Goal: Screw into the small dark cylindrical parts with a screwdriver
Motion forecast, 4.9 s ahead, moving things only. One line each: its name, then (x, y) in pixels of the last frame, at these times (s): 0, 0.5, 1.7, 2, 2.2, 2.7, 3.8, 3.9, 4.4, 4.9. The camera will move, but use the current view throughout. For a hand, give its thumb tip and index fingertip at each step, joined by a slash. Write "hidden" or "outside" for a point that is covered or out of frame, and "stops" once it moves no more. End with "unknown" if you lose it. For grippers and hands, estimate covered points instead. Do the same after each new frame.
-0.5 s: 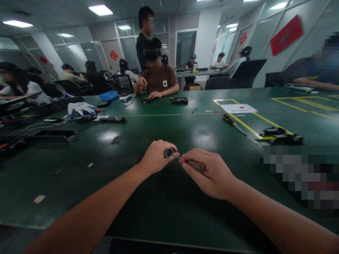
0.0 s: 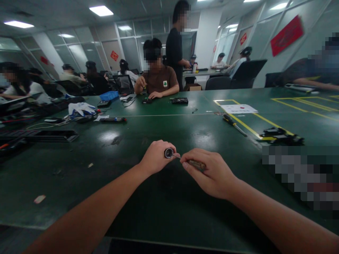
small screwdriver with translucent amber handle: (193, 163) (194, 161) (193, 161) (192, 161) (191, 162) (190, 157) (191, 158) (190, 157) (189, 159) (190, 160)
left hand: (180, 156)/(175, 155) (180, 156)/(175, 155) (178, 154)/(174, 154) (178, 156)/(173, 155) (178, 157)/(174, 156) (179, 158)/(176, 158) (178, 156)/(173, 156) (178, 156)/(173, 155) (177, 156)/(173, 155) (172, 154)/(171, 154)
right hand: (186, 164)/(182, 165) (187, 161)/(182, 161) (185, 163)/(180, 161) (184, 163)/(179, 162) (184, 163)/(178, 162) (182, 160)/(179, 157) (183, 160)/(179, 157) (184, 160)/(179, 157) (183, 161)/(178, 159) (183, 161)/(178, 159)

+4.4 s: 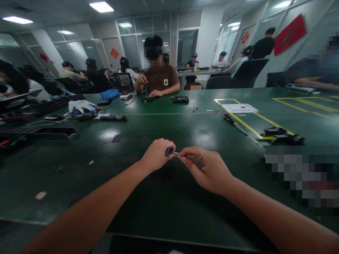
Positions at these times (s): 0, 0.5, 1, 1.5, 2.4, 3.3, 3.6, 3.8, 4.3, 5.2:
small screwdriver with translucent amber handle: (190, 157) (191, 158) (189, 161) (188, 162) (190, 161) (190, 150) (192, 151) (194, 150) (195, 150) (195, 155)
left hand: (177, 154)/(174, 153) (173, 152)/(172, 152) (169, 152)/(170, 152) (169, 152)/(170, 152) (171, 152)/(171, 151) (175, 156)/(175, 151) (175, 154)/(175, 151) (173, 153)/(174, 149) (174, 153)/(174, 151) (170, 149)/(171, 148)
right hand: (185, 159)/(180, 156) (185, 159)/(179, 157) (183, 162)/(176, 161) (182, 163)/(175, 161) (184, 161)/(177, 160) (185, 151)/(180, 150) (185, 152)/(180, 151) (188, 151)/(184, 152) (188, 151)/(184, 151) (189, 155)/(183, 155)

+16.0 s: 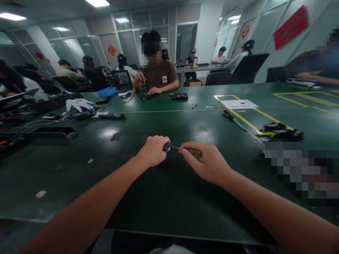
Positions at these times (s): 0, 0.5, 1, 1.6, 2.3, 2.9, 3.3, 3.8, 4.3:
small screwdriver with translucent amber handle: (191, 151) (190, 152) (189, 152) (190, 152) (191, 152) (191, 151) (203, 138) (207, 134) (206, 135)
dark cylindrical part with silver rim: (166, 147) (166, 147) (166, 147) (166, 146) (166, 147) (165, 147) (167, 154) (174, 155) (180, 157)
small dark round insert: hidden hidden hidden hidden hidden (183, 159) (183, 159) (193, 158) hidden
left hand: (165, 148)/(168, 148) (165, 149)/(169, 149) (165, 149)/(168, 149) (165, 148)/(168, 148) (164, 148)/(168, 148) (163, 149)/(166, 148) (178, 157)/(168, 156) (188, 161)/(185, 158) (186, 160)/(185, 158)
right hand: (183, 150)/(178, 152) (183, 151)/(178, 152) (182, 151)/(177, 152) (183, 151)/(178, 153) (184, 151)/(179, 153) (184, 151)/(179, 152) (193, 134)/(193, 141) (203, 135)/(196, 135) (201, 135)/(194, 136)

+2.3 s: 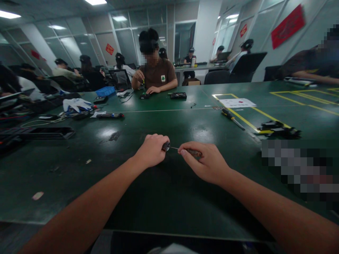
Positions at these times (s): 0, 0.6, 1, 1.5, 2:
small screwdriver with translucent amber handle: (190, 152) (190, 150) (202, 137) (206, 133) (206, 134)
dark cylindrical part with silver rim: (165, 146) (164, 146) (166, 153) (173, 155) (180, 156)
small dark round insert: hidden (182, 159) (182, 159) (192, 157) hidden
left hand: (163, 148)/(167, 147) (162, 148)/(165, 148) (177, 156)/(167, 156) (187, 161)/(185, 157) (185, 160)/(185, 158)
right hand: (183, 150)/(178, 152) (183, 150)/(178, 151) (192, 133)/(192, 140) (202, 134)/(195, 134) (200, 134)/(193, 135)

